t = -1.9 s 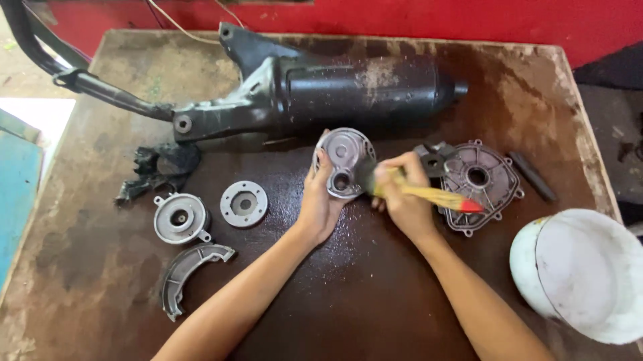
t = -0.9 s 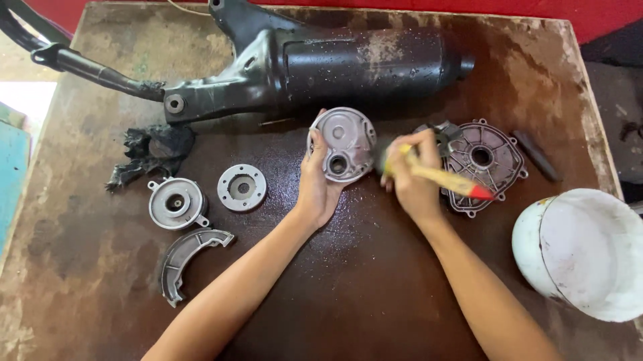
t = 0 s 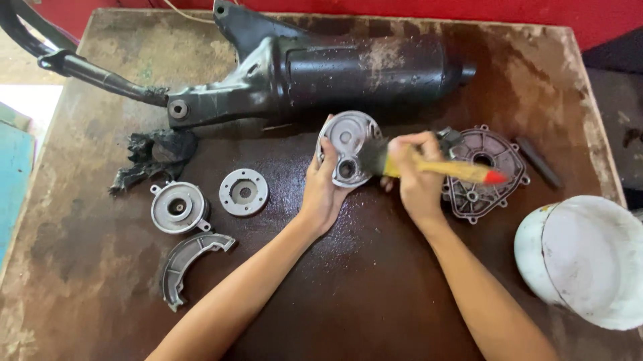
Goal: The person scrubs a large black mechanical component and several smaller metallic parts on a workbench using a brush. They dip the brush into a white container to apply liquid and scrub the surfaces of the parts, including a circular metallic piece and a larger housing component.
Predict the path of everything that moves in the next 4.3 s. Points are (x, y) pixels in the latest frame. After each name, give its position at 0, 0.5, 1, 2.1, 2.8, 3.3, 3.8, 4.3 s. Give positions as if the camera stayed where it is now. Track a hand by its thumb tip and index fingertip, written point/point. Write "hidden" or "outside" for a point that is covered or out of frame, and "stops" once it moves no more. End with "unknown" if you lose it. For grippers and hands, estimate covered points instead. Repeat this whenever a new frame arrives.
round silver metal cover: (349, 147) (349, 147) (351, 150) (348, 149) (341, 153) (347, 158) stops
yellow brush with red tip: (430, 166) (429, 170) (408, 184) (429, 171) (398, 186) (396, 192) (411, 186) (425, 175)
left hand: (321, 140)/(338, 123) (322, 139)/(334, 118) (326, 140)/(348, 129) (321, 139)/(333, 119) (312, 140)/(331, 122) (323, 145)/(337, 126) (334, 145)/(346, 127) (325, 143)/(340, 128)
right hand: (381, 154)/(387, 153) (382, 151)/(388, 149) (372, 157)/(375, 151) (382, 152)/(384, 153) (368, 166)/(370, 161) (361, 169)/(368, 160) (377, 156)/(383, 148) (384, 153)/(387, 150)

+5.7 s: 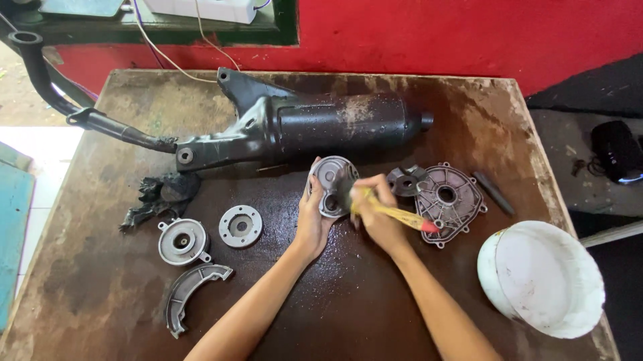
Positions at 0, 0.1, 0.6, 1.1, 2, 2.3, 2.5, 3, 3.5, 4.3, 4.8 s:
round silver metal cover: (333, 185) (336, 191) (334, 191) (338, 193) (330, 190) (332, 190) (335, 191) (336, 193) (347, 199) (335, 191) (332, 191)
yellow brush with red tip: (386, 211) (382, 218) (391, 216) (400, 214) (386, 223) (378, 224) (394, 221) (398, 214) (398, 222) (392, 221) (382, 224)
left hand: (310, 178)/(320, 163) (310, 179)/(324, 162) (313, 179)/(326, 165) (315, 179)/(327, 165) (306, 181)/(320, 164) (308, 180)/(320, 163) (313, 182)/(325, 166) (309, 180)/(323, 165) (324, 188)/(339, 172) (311, 183)/(325, 165) (304, 183)/(315, 165)
right hand: (354, 195)/(357, 191) (352, 201)/(355, 200) (362, 197)/(363, 194) (367, 195)/(368, 191) (357, 204)/(358, 203) (352, 207)/(353, 205) (365, 196)/(366, 193) (361, 196)/(362, 188) (362, 199)/(363, 192) (358, 201)/(357, 198) (354, 204)/(355, 203)

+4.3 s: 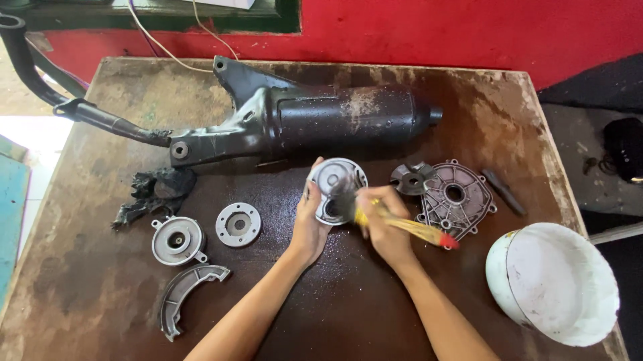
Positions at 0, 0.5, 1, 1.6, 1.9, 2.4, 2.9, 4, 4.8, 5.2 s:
yellow brush with red tip: (396, 222) (385, 224) (383, 225) (392, 219) (394, 218) (380, 229) (384, 226) (385, 226) (388, 223) (406, 213)
left hand: (312, 181)/(326, 161) (304, 180)/(316, 160) (296, 180)/(310, 159) (297, 179)/(311, 159) (297, 181)/(311, 159) (309, 185)/(321, 163) (326, 189)/(329, 164) (319, 187)/(325, 166) (308, 182)/(318, 161) (313, 183)/(323, 161)
right hand: (361, 200)/(360, 197) (357, 203)/(357, 202) (356, 206)/(355, 202) (358, 202)/(356, 199) (356, 201)/(356, 196) (349, 211)/(347, 201) (353, 203)/(353, 190) (355, 204)/(354, 199) (358, 202)/(358, 202) (368, 193)/(368, 190)

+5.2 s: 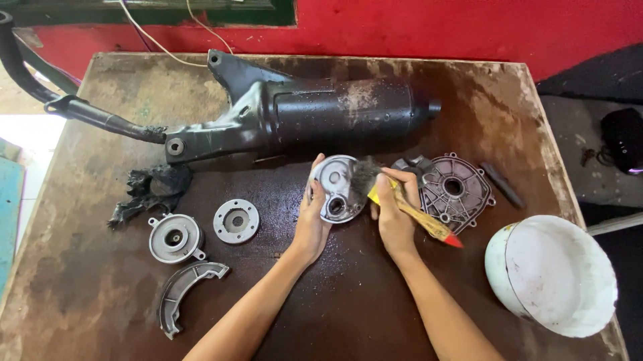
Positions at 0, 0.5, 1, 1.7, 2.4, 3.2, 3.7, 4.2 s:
round silver metal cover: (338, 188) (336, 186) (338, 183) (339, 184) (350, 191) (308, 179) (340, 186) (338, 186)
yellow brush with red tip: (406, 209) (401, 210) (392, 211) (390, 215) (405, 202) (546, 215) (422, 194) (381, 197)
left hand: (311, 179)/(321, 157) (310, 179)/(321, 158) (313, 176)/(322, 153) (318, 177)/(324, 154) (329, 181)/(339, 161) (275, 169)/(287, 147) (310, 172)/(327, 155) (307, 174)/(325, 157)
right hand: (367, 188)/(367, 186) (360, 189)/(359, 184) (359, 189)/(358, 183) (361, 189)/(360, 184) (362, 185)/(362, 179) (505, 211)/(511, 212) (370, 176)/(371, 171) (343, 182)/(344, 177)

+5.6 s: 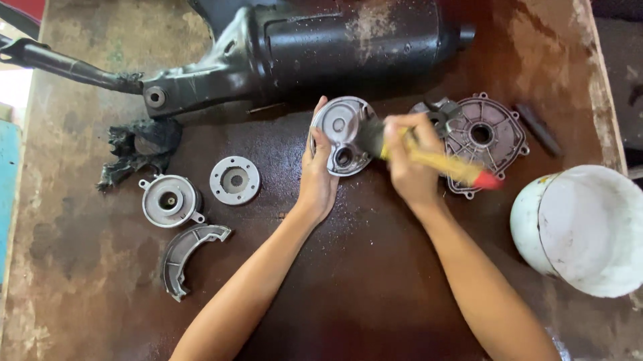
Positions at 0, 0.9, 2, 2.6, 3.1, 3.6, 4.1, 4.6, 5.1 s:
yellow brush with red tip: (428, 158) (408, 172) (409, 170) (427, 156) (409, 166) (403, 176) (403, 188) (410, 181) (417, 167)
left hand: (315, 129)/(326, 103) (308, 130)/(321, 104) stops
right hand: (380, 139)/(379, 140) (371, 152)/(375, 151) (373, 150)/(376, 150) (372, 146)/(375, 147) (369, 154)/(375, 148) (367, 156)/(373, 151) (367, 158)/(374, 152) (373, 152)/(381, 147) (377, 146)/(384, 142)

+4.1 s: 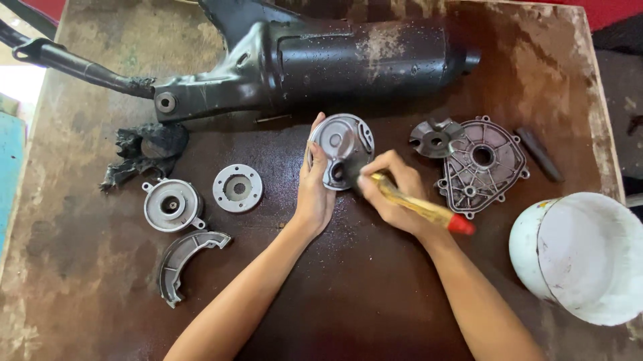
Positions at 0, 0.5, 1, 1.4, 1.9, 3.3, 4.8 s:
yellow brush with red tip: (406, 200) (414, 193) (421, 180) (408, 187) (405, 193) (409, 177) (429, 176)
right hand: (372, 168)/(379, 163) (378, 162)/(386, 158) (382, 157)/(389, 153) (374, 167)/(380, 165) (371, 168)/(376, 166) (372, 163)/(375, 160) (383, 155)/(384, 155)

